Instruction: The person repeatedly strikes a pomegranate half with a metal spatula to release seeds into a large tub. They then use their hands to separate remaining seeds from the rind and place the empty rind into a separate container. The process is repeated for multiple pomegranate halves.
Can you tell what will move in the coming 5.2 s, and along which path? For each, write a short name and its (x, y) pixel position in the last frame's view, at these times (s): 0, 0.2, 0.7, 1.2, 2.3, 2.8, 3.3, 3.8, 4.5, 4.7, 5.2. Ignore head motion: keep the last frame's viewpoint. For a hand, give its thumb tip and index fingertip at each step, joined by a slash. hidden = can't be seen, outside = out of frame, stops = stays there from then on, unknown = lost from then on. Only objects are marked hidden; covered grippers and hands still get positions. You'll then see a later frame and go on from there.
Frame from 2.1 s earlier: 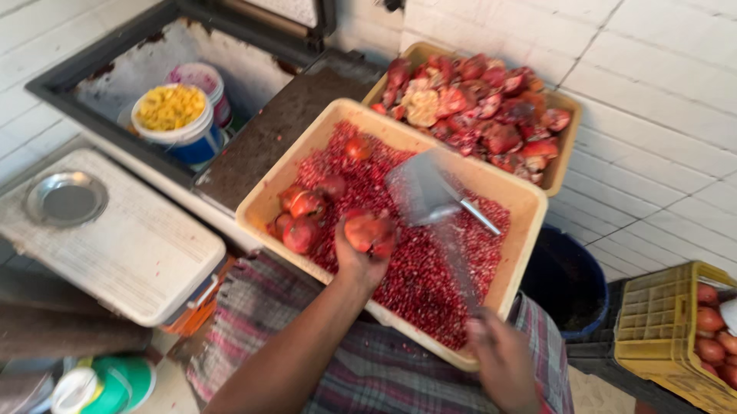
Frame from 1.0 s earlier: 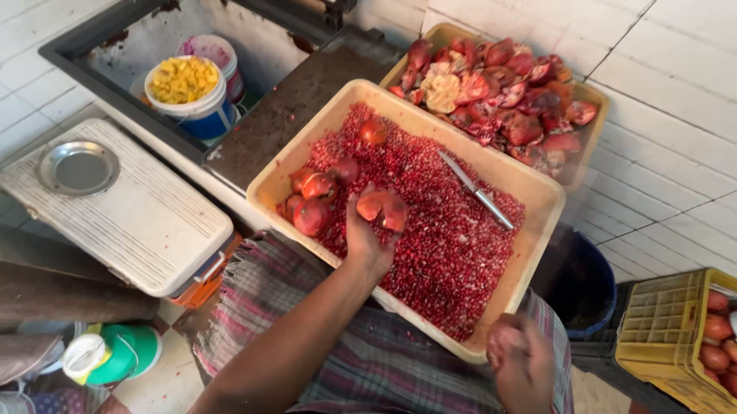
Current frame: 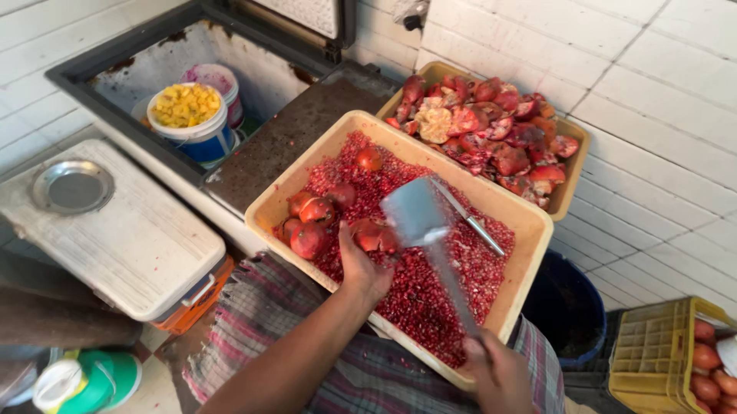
metal spatula: (438, 253) (440, 254) (444, 256) (624, 338) hidden (470, 253) (628, 326) (431, 267) (423, 266) (617, 332) (433, 275)
cracked pomegranate half: (373, 236) (380, 231) (384, 236) (395, 234) (396, 240) (393, 238) (392, 237) (384, 242) (394, 236) (397, 235) (377, 225)
left hand: (339, 218)/(376, 215) (348, 223)/(376, 216) (365, 213)/(381, 208) (368, 215)/(390, 218) (365, 216)/(396, 216) (371, 217)/(396, 216) (369, 217)/(389, 216) (374, 214)/(396, 218) (370, 219)/(391, 217) (371, 218)/(394, 217) (365, 217)/(385, 211)
right hand: (473, 350)/(474, 343) (474, 345)/(473, 345) (482, 350)/(481, 349) (544, 370)/(521, 364) (491, 347)/(481, 344) (498, 351)/(499, 345) (544, 372)/(521, 368) (480, 353)/(483, 353) (476, 353)/(485, 361) (541, 382)/(518, 374) (490, 362)/(492, 357)

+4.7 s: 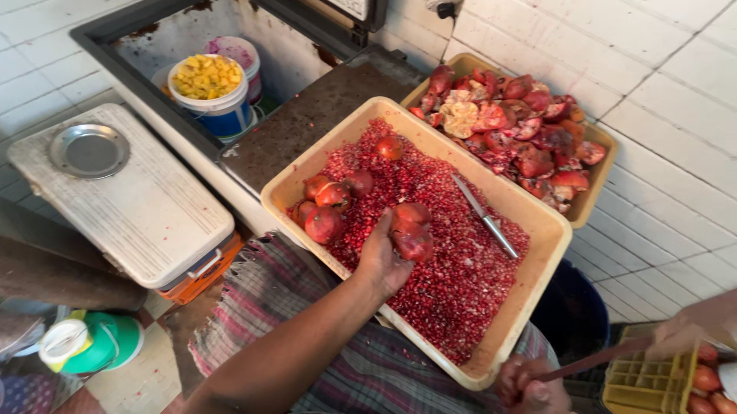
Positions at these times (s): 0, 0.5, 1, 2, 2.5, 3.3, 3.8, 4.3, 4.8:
metal spatula: (628, 347) (440, 274) (577, 331) (518, 240) (507, 239) (495, 238) stops
cracked pomegranate half: (411, 231) (392, 220) (397, 220) (543, 126) stops
left hand: (384, 212)/(408, 213) (379, 211)/(399, 206) (379, 210)/(392, 203) (417, 222)/(414, 222) (395, 211)/(395, 210) (400, 224)/(405, 225) (407, 225)/(410, 225) (406, 193)/(411, 193) (423, 176)/(428, 177)
right hand: (545, 390)/(522, 380) (491, 365)/(494, 360) (540, 367)/(524, 374) (506, 320)/(497, 329) (499, 318)/(493, 330) (496, 321)/(493, 332) stops

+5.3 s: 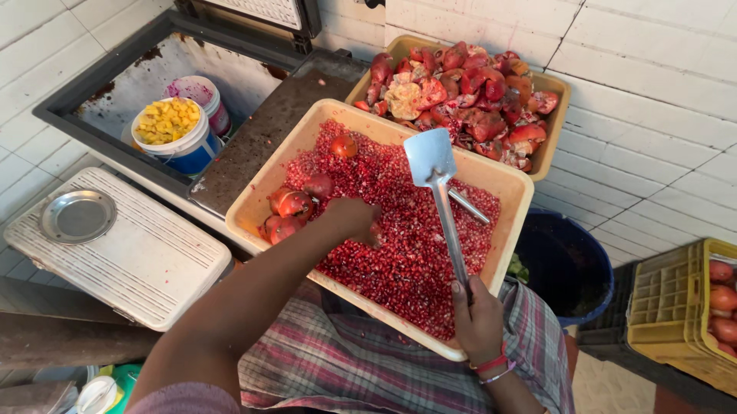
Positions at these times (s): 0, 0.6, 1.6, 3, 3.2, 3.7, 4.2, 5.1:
metal spatula: (443, 205) (481, 209) (462, 194) (438, 198) (449, 197) (628, 324) (405, 254) (629, 333)
small pomegranate half: (372, 231) (388, 224) (393, 234) (423, 255) (427, 253) (367, 219) (371, 222) (377, 227)
left hand: (374, 248)/(371, 222) (390, 245)/(385, 222) (385, 232)/(387, 231) (421, 266)/(420, 240) (424, 265)/(424, 238) (338, 202)/(367, 197) (360, 209)/(376, 204) (352, 210)/(370, 208)
right hand: (455, 282)/(461, 294) (467, 288)/(462, 292) (436, 283)/(441, 274) (424, 272)/(427, 252) (430, 269)/(435, 253) (518, 331)/(491, 326) (464, 316)/(464, 316) (527, 359)/(505, 349)

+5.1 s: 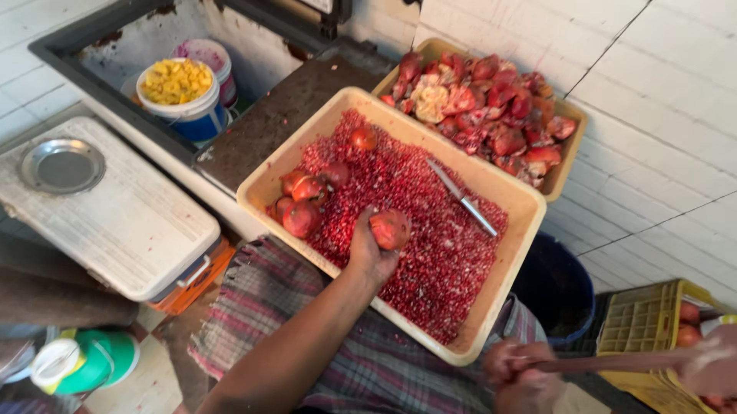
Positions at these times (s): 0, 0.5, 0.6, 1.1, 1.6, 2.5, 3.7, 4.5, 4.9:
metal spatula: (639, 361) (427, 260) (534, 293) (442, 255) (538, 283) (426, 259) (552, 238) (559, 237) (547, 241)
small pomegranate half: (389, 229) (395, 225) (396, 224) (393, 222) (403, 226) hidden (458, 79) stops
left hand: (368, 209)/(386, 209) (366, 209)/(388, 212) (370, 209)/(388, 208) (374, 209)/(388, 207) (377, 208)/(392, 209) (378, 208)/(394, 215) (450, 256)/(453, 248) (439, 220)/(442, 219) (383, 230)/(387, 233)
right hand: (536, 376)/(515, 364) (477, 342)/(477, 338) (510, 344)/(502, 346) (468, 337)/(471, 336) (515, 345)/(503, 340) (474, 339)/(476, 337) (505, 304)/(490, 317) (508, 308)/(491, 316) (502, 311)/(487, 321)

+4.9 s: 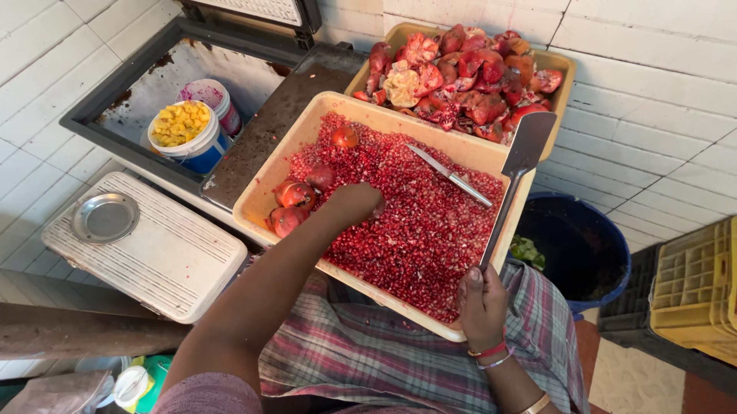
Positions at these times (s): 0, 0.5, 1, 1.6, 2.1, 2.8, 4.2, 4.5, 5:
metal spatula: (510, 193) (505, 193) (498, 195) (499, 192) (498, 190) (436, 199) (619, 235) (446, 224) (382, 185)
red pomegranate half: (288, 222) (288, 222) (288, 222) (288, 222) (288, 222) (339, 229) (372, 201) (360, 204) (406, 241)
left hand: (368, 214)/(372, 215) (391, 237)/(396, 234) (388, 233)/(388, 235) (390, 68)/(366, 44) (290, 188)/(281, 182) (330, 234)/(327, 213) (358, 198)/(357, 195) (349, 200)/(344, 195) (379, 228)/(394, 226)
right hand: (474, 271)/(464, 284) (472, 270)/(461, 278) (468, 272)/(459, 279) (469, 269)/(462, 280) (465, 267)/(460, 281) (425, 274)/(435, 278) (534, 293)/(518, 287) (477, 300)/(477, 305) (388, 263)/(398, 227)

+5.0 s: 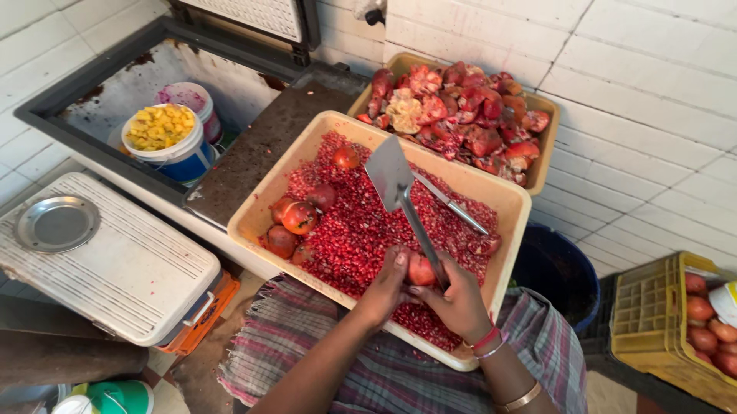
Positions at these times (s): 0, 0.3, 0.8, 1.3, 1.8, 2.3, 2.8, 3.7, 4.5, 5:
metal spatula: (410, 213) (411, 226) (442, 213) (428, 217) (437, 212) (437, 217) (446, 226) (474, 230) (627, 325) (411, 253)
red pomegranate half: (421, 269) (418, 285) (424, 270) (417, 274) (422, 272) (424, 275) (423, 269) (375, 229) (376, 224) (363, 234)
left hand: (401, 255)/(412, 254) (413, 303)/(416, 251) (425, 279)/(415, 260) (410, 288)/(421, 264) (416, 280)/(419, 248) (421, 288)/(427, 259) (420, 280)/(421, 249) (349, 213)/(375, 205) (353, 210)/(364, 216) (348, 222)/(357, 235)
right hand: (412, 290)/(423, 255) (414, 308)/(416, 270) (424, 288)/(436, 261) (429, 287)/(429, 263) (433, 283)/(433, 261) (440, 285)/(440, 262) (443, 278)/(454, 254) (493, 331)/(494, 324) (534, 353)/(509, 343) (462, 328)/(468, 334)

